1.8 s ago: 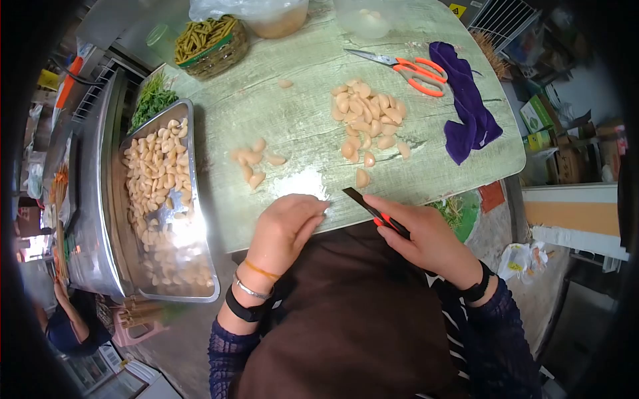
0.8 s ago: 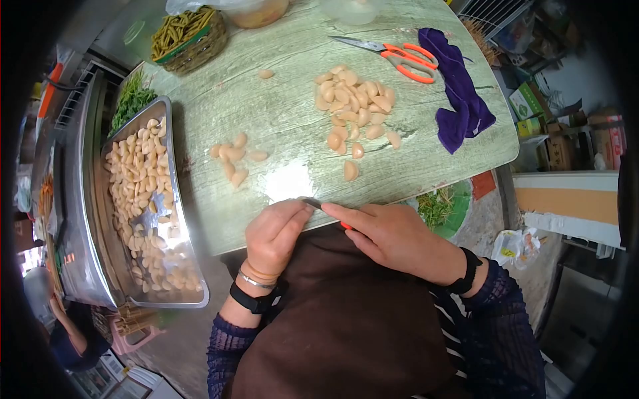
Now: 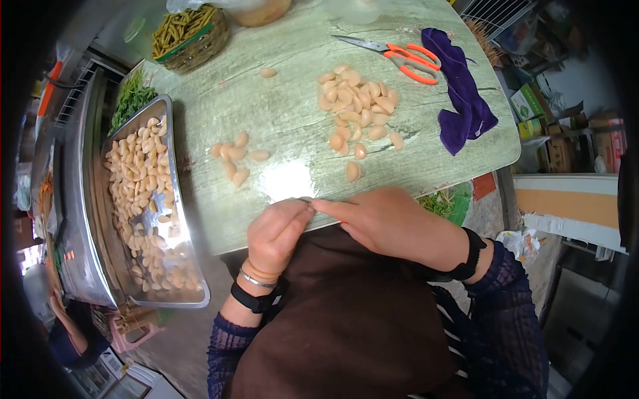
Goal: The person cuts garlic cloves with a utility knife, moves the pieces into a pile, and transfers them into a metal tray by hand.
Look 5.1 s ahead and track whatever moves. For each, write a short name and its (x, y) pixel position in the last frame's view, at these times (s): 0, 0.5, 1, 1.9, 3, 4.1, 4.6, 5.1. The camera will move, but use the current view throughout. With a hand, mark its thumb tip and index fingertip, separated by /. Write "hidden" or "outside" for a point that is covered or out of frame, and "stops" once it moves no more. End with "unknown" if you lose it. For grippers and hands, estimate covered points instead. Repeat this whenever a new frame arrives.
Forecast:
black and orange utility knife: (308, 200) (385, 204) (376, 211) (343, 215) (387, 199) (354, 216) (351, 217) (309, 198)
peeled garlic clove: (310, 205) (346, 164) (361, 171) stops
peeled garlic clove: (259, 155) (259, 155) (293, 186) (304, 203) (342, 162) stops
peeled garlic clove: (241, 177) (241, 177) (241, 177) (241, 177) (241, 177) (312, 204) stops
left hand: (303, 220)/(309, 210) (341, 175)/(343, 162) (294, 189)/(291, 184) (296, 211)/(301, 206) (324, 176)/(324, 166) (305, 213)/(310, 206) stops
right hand: (347, 226)/(319, 203) (385, 219)/(369, 181) (375, 227)/(359, 190) (347, 222)/(321, 198) (385, 211)/(372, 171) (357, 225)/(332, 198) (356, 226)/(329, 199) (350, 224)/(322, 202)

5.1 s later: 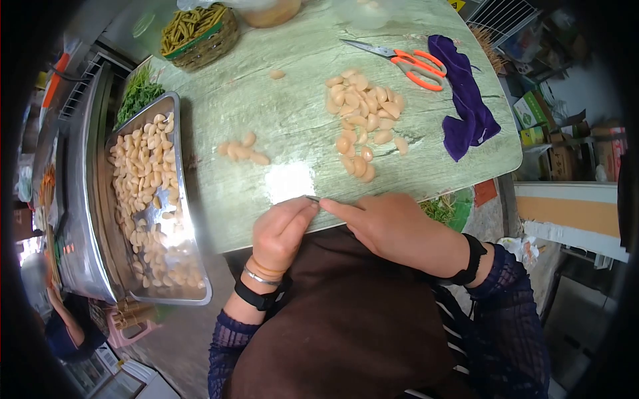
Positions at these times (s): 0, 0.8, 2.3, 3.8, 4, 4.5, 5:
black and orange utility knife: (315, 199) (385, 210) (341, 222) (396, 198) (382, 207) (360, 214) (358, 215)
peeled garlic clove: (260, 158) (252, 156) (305, 208) (341, 164) stops
peeled garlic clove: (243, 152) (243, 152) (243, 152) (243, 152) (243, 153) (307, 203) (313, 203)
left hand: (307, 218)/(313, 206) (258, 171)/(264, 156) (299, 215)/(299, 213) (291, 159)/(294, 147) (245, 157)/(245, 145) (300, 215)/(307, 204) (302, 214)/(311, 203)
right hand: (354, 226)/(327, 203) (381, 220)/(371, 184) (347, 230)/(320, 206) (394, 212)/(385, 174) (380, 216)/(368, 181) (362, 228)/(345, 193) (358, 223)/(337, 194)

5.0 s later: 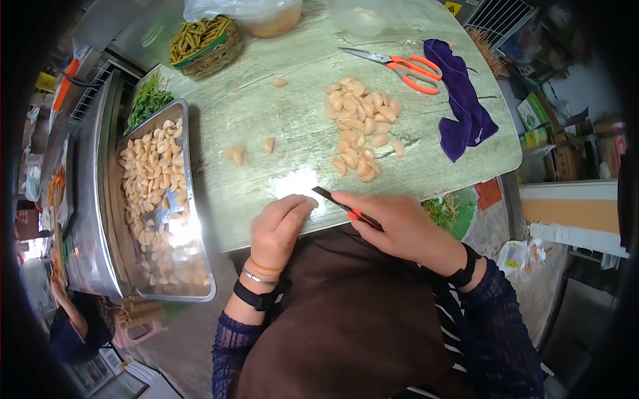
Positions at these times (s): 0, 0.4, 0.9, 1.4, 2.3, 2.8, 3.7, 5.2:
black and orange utility knife: (355, 213) (346, 218) (337, 215) (365, 221) (364, 216) (353, 215) (338, 221) (364, 211)
peeled garlic clove: (269, 146) (269, 146) (269, 146) (269, 146) (304, 206) (303, 207) (303, 208) hidden
peeled garlic clove: (238, 156) (238, 156) (238, 156) (238, 156) (238, 156) (238, 156) (238, 156) (301, 203)
left hand: (303, 213)/(311, 203) (301, 212)/(307, 203) (303, 210)/(306, 205) (306, 203)/(308, 198) (297, 210)/(302, 204) (299, 213)/(304, 205) (297, 217)/(300, 210) (293, 208)/(297, 203)
right hand: (355, 222)/(334, 193) (349, 225)/(326, 199) (340, 221)/(315, 198) (371, 225)/(349, 200) (364, 227)/(348, 194) (354, 227)/(335, 194) (343, 229)/(318, 204) (366, 223)/(348, 189)

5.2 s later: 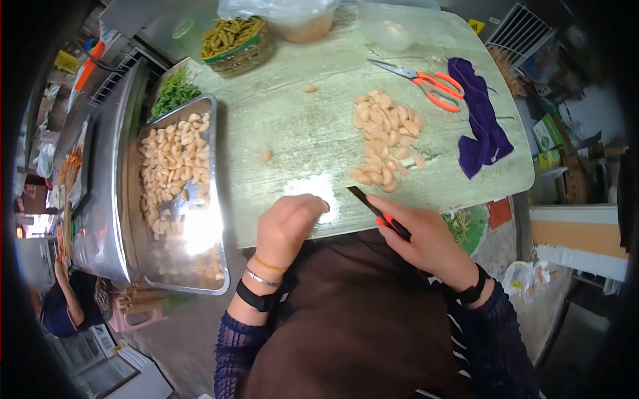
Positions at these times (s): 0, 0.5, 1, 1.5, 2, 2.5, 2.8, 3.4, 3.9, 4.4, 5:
black and orange utility knife: (384, 218) (358, 230) (330, 210) (342, 219) (406, 211) (397, 216) (401, 218) (391, 226) (360, 229) (329, 209) (382, 231)
peeled garlic clove: (267, 156) (267, 156) (267, 156) (267, 156) (280, 145) (293, 134) (306, 158) (334, 210) (326, 210) stops
peeled garlic clove: (310, 88) (310, 88) (310, 88) (310, 88) (310, 88) (310, 88) (305, 86) (295, 101) stops
left hand: (315, 211)/(320, 206) (318, 220)/(323, 214) (315, 221)/(322, 213) (316, 219)/(322, 214) (306, 161)/(302, 147) (295, 147)/(295, 139) (299, 90)/(301, 81) (321, 213)/(325, 208) (317, 221)/(321, 214) (319, 221)/(320, 216) (324, 219)/(320, 209)
right hand: (384, 231)/(371, 197) (361, 238)/(341, 210) (359, 238)/(336, 213) (373, 246)/(350, 221) (403, 222)/(397, 185) (394, 230)/(386, 191) (397, 232)/(389, 197) (389, 240)/(377, 204) (362, 237)/(343, 209) (358, 237)/(335, 211) (383, 241)/(366, 210)

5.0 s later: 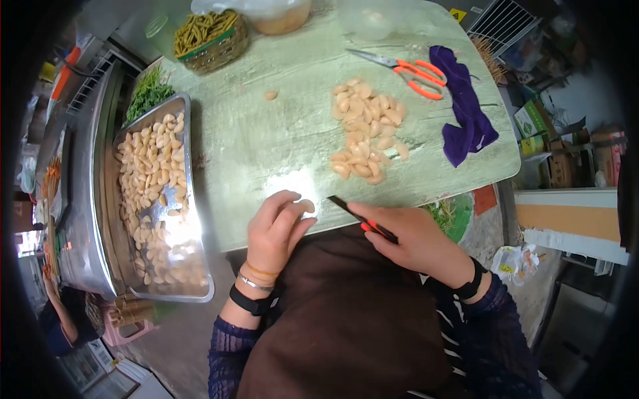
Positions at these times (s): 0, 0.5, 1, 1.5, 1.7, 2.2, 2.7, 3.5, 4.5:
black and orange utility knife: (368, 225) (438, 103) (434, 122) (434, 122) (434, 122) (434, 122) (434, 122) (436, 119) (339, 221)
peeled garlic clove: (307, 206) (342, 159) hidden hidden hidden hidden hidden hidden hidden
peeled garlic clove: (271, 95) (271, 95) (271, 95) (271, 95) (271, 95) (297, 125) (306, 198) (297, 200) (299, 204)
left hand: (306, 217)/(302, 206) (330, 160)/(332, 150) (324, 164)/(323, 146) (320, 162)/(320, 147) (319, 162)/(320, 151) (284, 156)/(274, 144) (303, 206)/(296, 193) (292, 205)/(292, 198) (294, 213)/(300, 204)
right hand: (369, 236)/(350, 204) (440, 133)/(436, 100) (349, 175)/(350, 105) (355, 46)/(349, 17) (285, 81)/(270, 69) (299, 126)/(293, 117) (310, 204)/(305, 186) (437, 148)/(445, 120) (354, 236)/(331, 206)

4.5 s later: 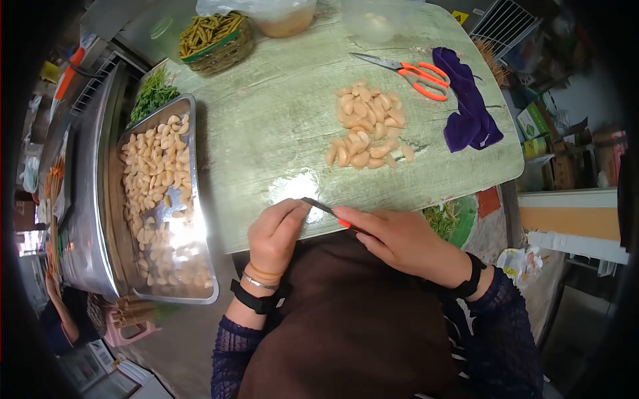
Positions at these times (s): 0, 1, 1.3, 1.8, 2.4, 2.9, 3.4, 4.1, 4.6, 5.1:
black and orange utility knife: (345, 222) (317, 208) (368, 224) (334, 199) (347, 164) stops
peeled garlic clove: (305, 205) (304, 204) (316, 200) hidden hidden hidden hidden hidden hidden hidden
handful of peeled garlic cloves: hidden hidden hidden hidden (135, 226) (148, 241) (136, 225) (126, 271) (141, 266) (142, 281)
left hand: (300, 215)/(306, 206) (300, 215)/(303, 209) (305, 210)/(307, 200) (298, 220)/(291, 205) (136, 235)/(133, 225) (147, 244)/(144, 234) (133, 234)/(135, 228) (115, 262)/(122, 264) (167, 273)/(160, 269) (135, 275)/(142, 278)
right hand: (360, 238)/(338, 208) (361, 234)/(331, 210) (379, 234)/(359, 203) (338, 205)/(331, 163) (349, 179)/(346, 140) (347, 179)/(344, 140) (346, 179)/(343, 140) (349, 178)/(345, 142) stops

